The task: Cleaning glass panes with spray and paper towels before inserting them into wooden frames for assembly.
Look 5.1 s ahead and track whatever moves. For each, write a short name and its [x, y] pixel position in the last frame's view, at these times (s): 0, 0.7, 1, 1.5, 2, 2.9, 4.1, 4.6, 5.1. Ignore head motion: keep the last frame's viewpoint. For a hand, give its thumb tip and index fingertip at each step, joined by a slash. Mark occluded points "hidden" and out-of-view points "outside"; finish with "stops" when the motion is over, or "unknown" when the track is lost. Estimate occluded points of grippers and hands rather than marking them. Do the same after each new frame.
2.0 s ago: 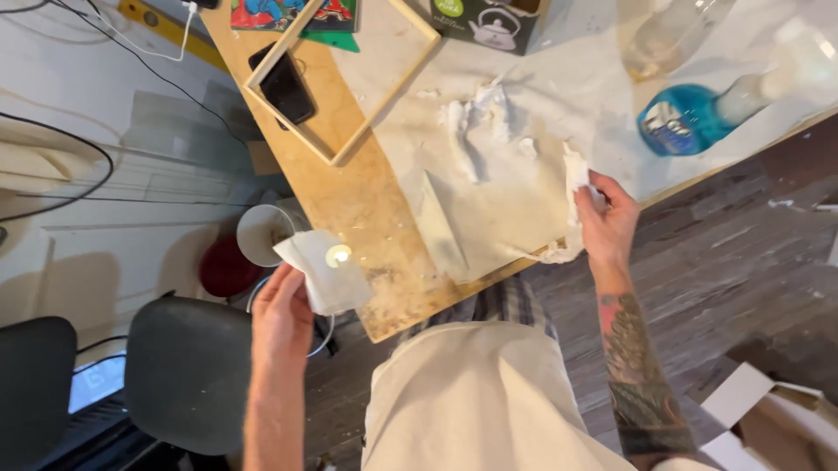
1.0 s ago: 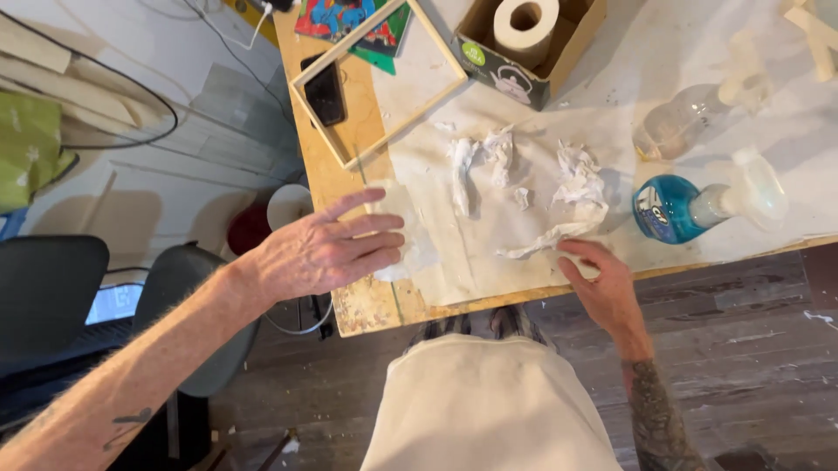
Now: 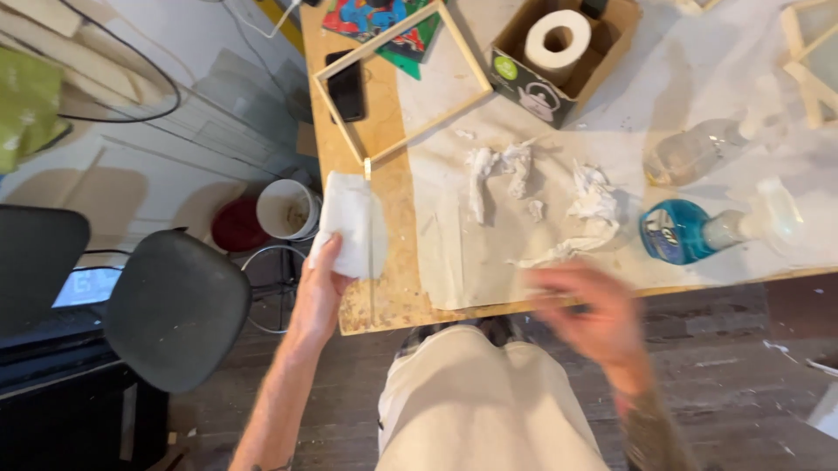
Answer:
clear glass pane: [414, 243] [399, 251] [399, 248] [402, 247] [396, 244] [403, 252] [375, 242] [379, 239] [364, 233]
folded white paper towel: [351, 225] [364, 250] [365, 250] [366, 250] [358, 246] [358, 249] [340, 249] [336, 246] [334, 242]
blue spray bottle: [714, 229] [703, 245] [582, 277] [507, 301] [607, 315] [743, 220] [661, 217] stops
small twisted paper towel: [479, 179] [479, 179] [479, 179] [479, 179] [479, 179] [479, 179] [484, 181] [455, 201] [429, 190]
left hand: [339, 239]/[349, 226] [343, 263]/[361, 244] [350, 253]/[363, 248] [356, 254]/[359, 248] [343, 253]/[347, 234] [298, 226]/[350, 222] [286, 229]/[337, 229] [283, 228]/[336, 230] [278, 219]/[336, 223]
right hand: [543, 302]/[540, 287] [688, 220]/[692, 203] [544, 291]/[532, 267] [478, 318]/[484, 313] [566, 320]/[569, 315] [735, 202]/[760, 169] [473, 203]/[482, 174] [449, 212]/[461, 190] [423, 207]/[426, 194]

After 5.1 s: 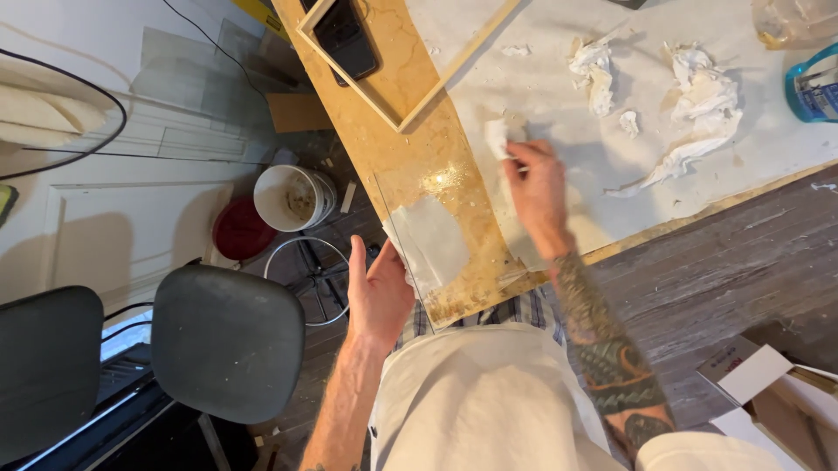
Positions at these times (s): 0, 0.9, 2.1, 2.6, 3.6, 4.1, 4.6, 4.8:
clear glass pane: [461, 222] [474, 225] [478, 229] [488, 226] [477, 218] [483, 219] [495, 217] [493, 215]
large crumpled paper towel with a tail: [702, 105] [702, 105] [702, 105] [702, 105] [702, 105] [702, 105] [701, 93] [732, 98]
small twisted paper towel: [499, 139] [501, 181] [543, 205] [358, 355] [528, 136] [445, 159] [557, 91] [557, 91]
left hand: [354, 240]/[415, 219] [336, 245]/[406, 225] [329, 247]/[408, 228] [332, 245]/[419, 226] [326, 255]/[414, 231] [333, 255]/[411, 235] [343, 247]/[420, 228] [345, 246]/[420, 226]
right hand: [501, 163]/[499, 146] [505, 209]/[500, 191] [551, 236]/[552, 220] [411, 363]/[403, 354] [529, 157]/[531, 141] [465, 180]/[467, 151] [701, 119]/[697, 64] [745, 109]/[735, 83]

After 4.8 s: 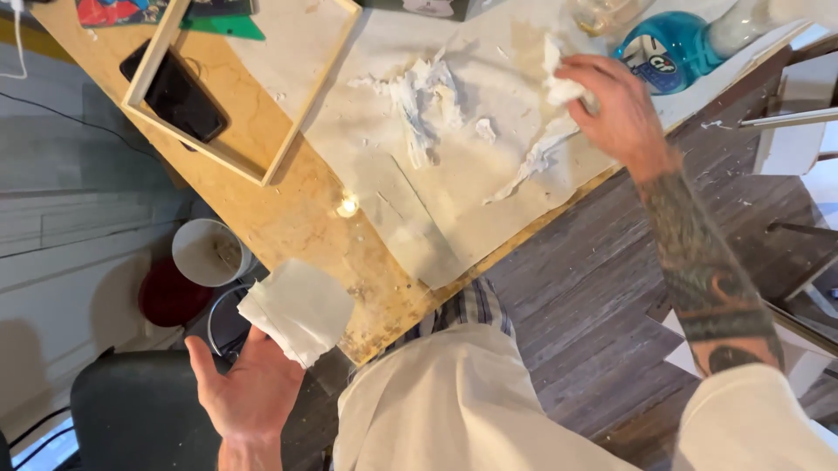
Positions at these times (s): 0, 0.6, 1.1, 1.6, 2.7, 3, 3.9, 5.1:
clear glass pane: [354, 259] [347, 257] [337, 261] [322, 259] [338, 261] [347, 263] stops
folded white paper towel: [296, 310] [295, 309] [293, 311] [289, 306] [293, 308] [307, 297] [282, 313] [291, 300]
large crumpled paper towel with a tail: [563, 89] [521, 162] [386, 166] [377, 165] [390, 163] [145, 328] [289, 243] [191, 382]
left hand: [188, 340]/[277, 291] [187, 343]/[276, 291] [182, 345]/[270, 287] [183, 338]/[271, 282] [179, 337]/[272, 281] [192, 335]/[235, 293] [176, 345]/[264, 290] [182, 346]/[271, 292]
right hand: [571, 101]/[555, 79] [528, 172]/[518, 153] [378, 179]/[376, 168] [383, 183]/[376, 173] [381, 173]/[376, 160] [197, 345]/[152, 335] [303, 257]/[292, 239] [250, 359]/[220, 351]

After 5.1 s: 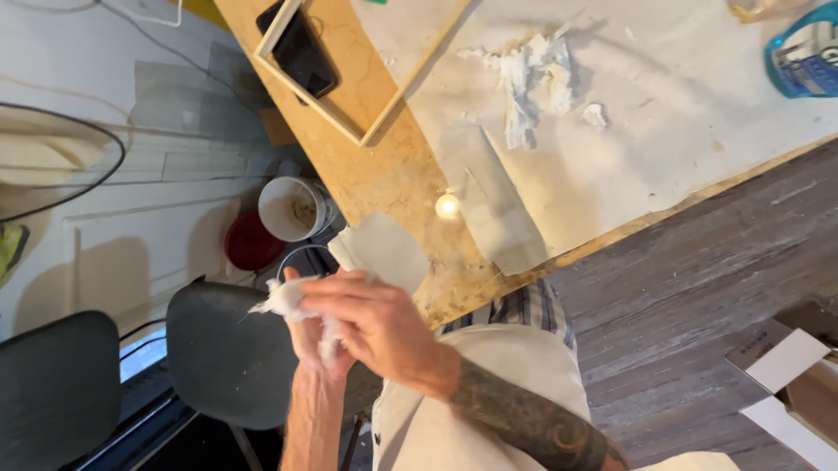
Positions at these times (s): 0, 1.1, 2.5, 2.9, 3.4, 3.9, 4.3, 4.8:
clear glass pane: [440, 225] [434, 219] [437, 216] [429, 218] stops
large crumpled paper towel with a tail: [293, 304] [380, 235] [350, 310] [490, 229] [497, 228] [498, 230] [529, 222] [401, 317]
left hand: [285, 273]/[362, 241] [270, 268]/[357, 237] [277, 273]/[366, 239] [268, 274]/[362, 235] [268, 275]/[362, 236] [268, 273]/[361, 236] [264, 273]/[358, 235] [260, 274]/[354, 235]
right hand: [342, 296]/[321, 282] [431, 239]/[416, 220] [397, 298]/[382, 287] [484, 241]/[478, 231] [501, 247]/[491, 238] [502, 254]/[496, 243] [523, 242]/[516, 228] [436, 312]/[415, 303]

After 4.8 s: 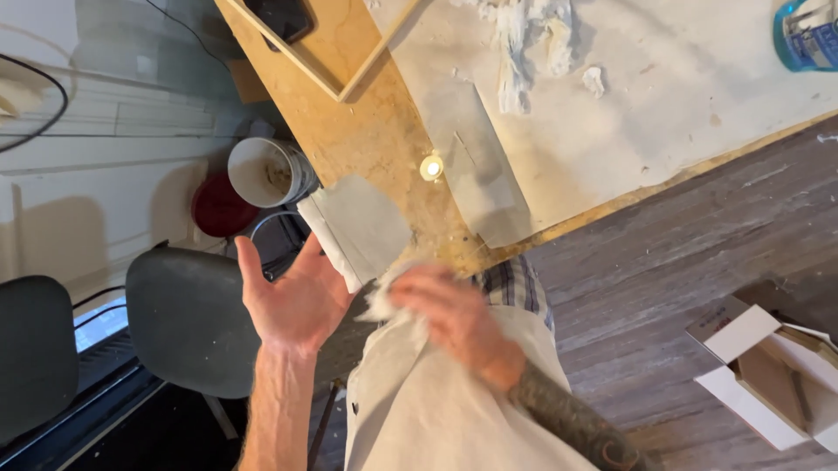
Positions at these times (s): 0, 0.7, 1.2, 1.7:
large crumpled paper towel with a tail: [390, 296] [387, 312] [518, 212] [376, 310]
right hand: [427, 291]/[405, 281] [418, 308]/[407, 298] [499, 230]/[491, 218] [421, 296]/[410, 297]

